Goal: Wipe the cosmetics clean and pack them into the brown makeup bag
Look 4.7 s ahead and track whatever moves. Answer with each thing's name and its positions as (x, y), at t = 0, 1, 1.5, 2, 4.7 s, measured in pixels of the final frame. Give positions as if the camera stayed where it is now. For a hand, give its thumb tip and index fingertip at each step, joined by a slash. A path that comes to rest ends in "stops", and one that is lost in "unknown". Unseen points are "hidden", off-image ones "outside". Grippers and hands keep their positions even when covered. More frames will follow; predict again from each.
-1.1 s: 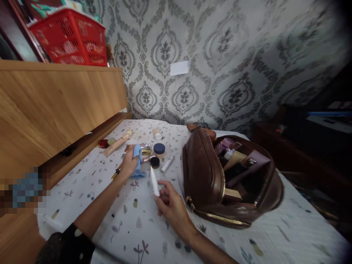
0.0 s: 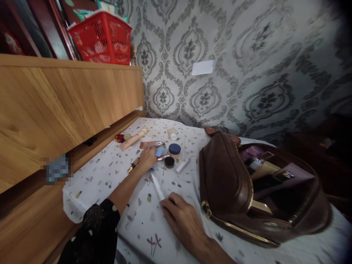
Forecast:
blue cleaning cloth: (159, 153) (150, 158) (171, 186) (167, 185) (159, 172)
slim white tube with black cap: (158, 188) (171, 179) hidden hidden (161, 160)
gold lipstick tube: hidden (161, 157) (174, 197) (173, 197) (173, 203)
left hand: (154, 155)/(154, 150) (155, 151)/(155, 148) (177, 185)/(174, 183) (174, 182)/(180, 173) (164, 174)/(160, 166)
right hand: (166, 207)/(161, 208) (174, 197)/(169, 197) (167, 199)/(171, 194) (170, 200)/(169, 194) (167, 205)/(165, 190)

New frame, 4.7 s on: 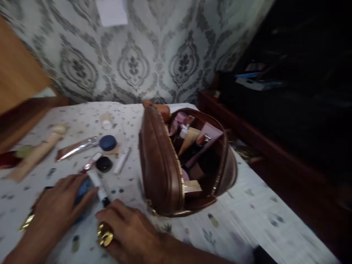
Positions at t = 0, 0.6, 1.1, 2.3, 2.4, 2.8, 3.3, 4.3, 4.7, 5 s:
blue cleaning cloth: (84, 192) (62, 217) (62, 217) (62, 217) (62, 217) (55, 201) (86, 197) (62, 236) (44, 243) (76, 241)
gold lipstick tube: (105, 234) (106, 209) (107, 210) (92, 194) stops
beige tube with white cap: (106, 120) (106, 120) hidden (98, 208) (105, 216) (110, 208) (114, 207) (104, 204) (101, 212) (104, 223)
left hand: (93, 190)/(90, 178) (92, 141)/(96, 134) (110, 126)/(110, 125) (82, 262)/(101, 232) (79, 259)/(97, 227) (49, 215)/(67, 204) (84, 217)/(97, 205) (64, 238)/(76, 216) (44, 248)/(61, 229) (82, 252)/(97, 222)
right hand: (98, 242)/(91, 221) (115, 211)/(112, 180) (118, 214)/(105, 189) (107, 204)/(102, 190) (106, 205)/(101, 191) (111, 242)/(108, 206) (120, 230)/(114, 218) (103, 230)/(106, 205) (101, 237)/(103, 212) (93, 256)/(90, 234)

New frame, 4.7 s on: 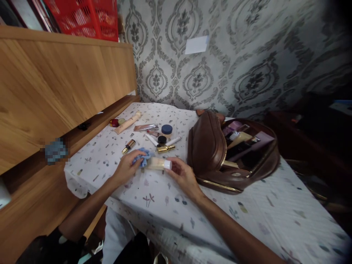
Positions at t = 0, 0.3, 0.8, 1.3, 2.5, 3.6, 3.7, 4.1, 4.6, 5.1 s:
blue cleaning cloth: (142, 157) (157, 162) (143, 159) (159, 151) (161, 152) (149, 153) (150, 153) (150, 151) (150, 150) (148, 155)
beige tube with white cap: (159, 164) (163, 168) (157, 161) (166, 154) (164, 162) (161, 161) (161, 162) (164, 159) (164, 159) (161, 165)
left hand: (144, 158)/(147, 156) (161, 166)/(165, 161) (151, 158)/(151, 156) (160, 150)/(169, 148) (172, 143)/(174, 146) (163, 140)/(156, 148) (163, 141)/(157, 148) (160, 141)/(165, 144) (159, 142)/(165, 143) (163, 140)/(161, 148)
right hand: (165, 169)/(165, 161) (163, 172)/(162, 164) (167, 163)/(166, 156) (170, 145)/(170, 148) (158, 154)/(161, 154) (153, 157)/(157, 157) (153, 156)/(158, 155) (158, 151)/(162, 153) (159, 151)/(160, 153) (153, 155)/(157, 158)

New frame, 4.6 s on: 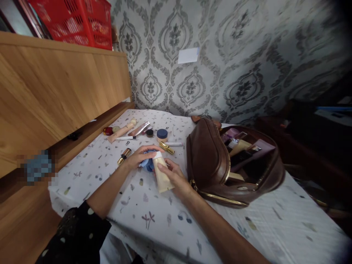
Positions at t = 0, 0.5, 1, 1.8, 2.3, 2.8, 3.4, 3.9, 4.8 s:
blue cleaning cloth: (147, 164) (150, 168) (147, 165) (149, 160) (148, 158) (152, 175) (157, 173) (148, 163) (148, 163)
beige tube with white cap: (162, 172) (161, 178) (160, 175) (162, 172) (159, 176) (171, 170) (204, 166) (325, 145) (269, 162)
left hand: (156, 153)/(162, 153) (160, 150)/(158, 159) (158, 146)/(156, 156) (157, 144)/(158, 152) (155, 143)/(157, 155) (172, 159)/(171, 164) (172, 170)/(169, 172) (240, 197)/(255, 189) (237, 188)/(236, 189)
right hand: (157, 164)/(158, 164) (150, 168)/(154, 170) (152, 164)/(152, 168) (159, 161)/(152, 166) (155, 166)/(153, 170) (172, 179)/(174, 158) (220, 172)/(223, 144) outside (280, 166)/(250, 153)

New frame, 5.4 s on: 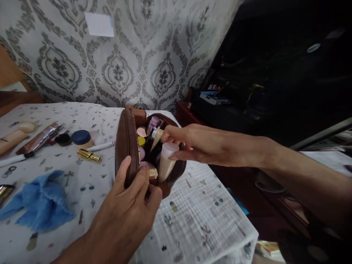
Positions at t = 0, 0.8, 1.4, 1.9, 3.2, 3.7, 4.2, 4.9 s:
gold lipstick tube: (89, 155) (89, 155) (89, 155) (89, 155) (89, 155) (89, 155) (89, 155) (85, 162)
left hand: (149, 196)/(150, 194) (150, 196)/(150, 195) (143, 201)/(151, 193) (146, 194)/(168, 173) (122, 190)/(137, 181) (124, 192)/(140, 183) (78, 174)/(83, 155) (78, 168)/(79, 166)
right hand: (168, 156)/(158, 149) (165, 164)/(160, 163) (170, 165)/(149, 145) (174, 156)/(174, 158) (163, 210)/(152, 207) unknown

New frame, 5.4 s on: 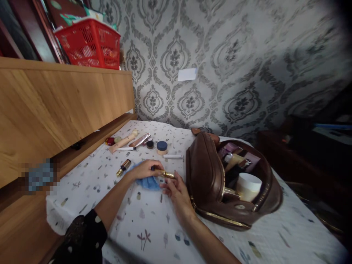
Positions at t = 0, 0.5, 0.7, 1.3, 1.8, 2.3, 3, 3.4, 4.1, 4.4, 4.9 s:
blue cleaning cloth: (149, 183) (149, 183) (152, 177) (151, 177) (151, 183) (152, 178) (155, 176) (154, 179) (153, 180) (150, 180) (147, 179)
gold lipstick tube: (166, 175) (164, 176) (163, 178) (158, 178) (160, 180) stops
left hand: (163, 174)/(162, 173) (162, 175)/(161, 173) (153, 182)/(151, 164) (149, 171)/(147, 170) (154, 173)/(150, 178) (150, 172)/(146, 178) (155, 182)/(151, 177) (151, 175)/(148, 180) (152, 174)/(149, 179) (149, 167)/(149, 168) (141, 148)/(142, 150)
right hand: (168, 177)/(171, 171) (167, 178)/(170, 177) (166, 177)/(170, 179) (165, 180)/(164, 183) (163, 181)/(166, 187) (163, 184)/(163, 186) (163, 186)/(162, 184) (161, 190)/(157, 184) (167, 185)/(163, 180) (167, 185)/(162, 181) (167, 186)/(162, 183)

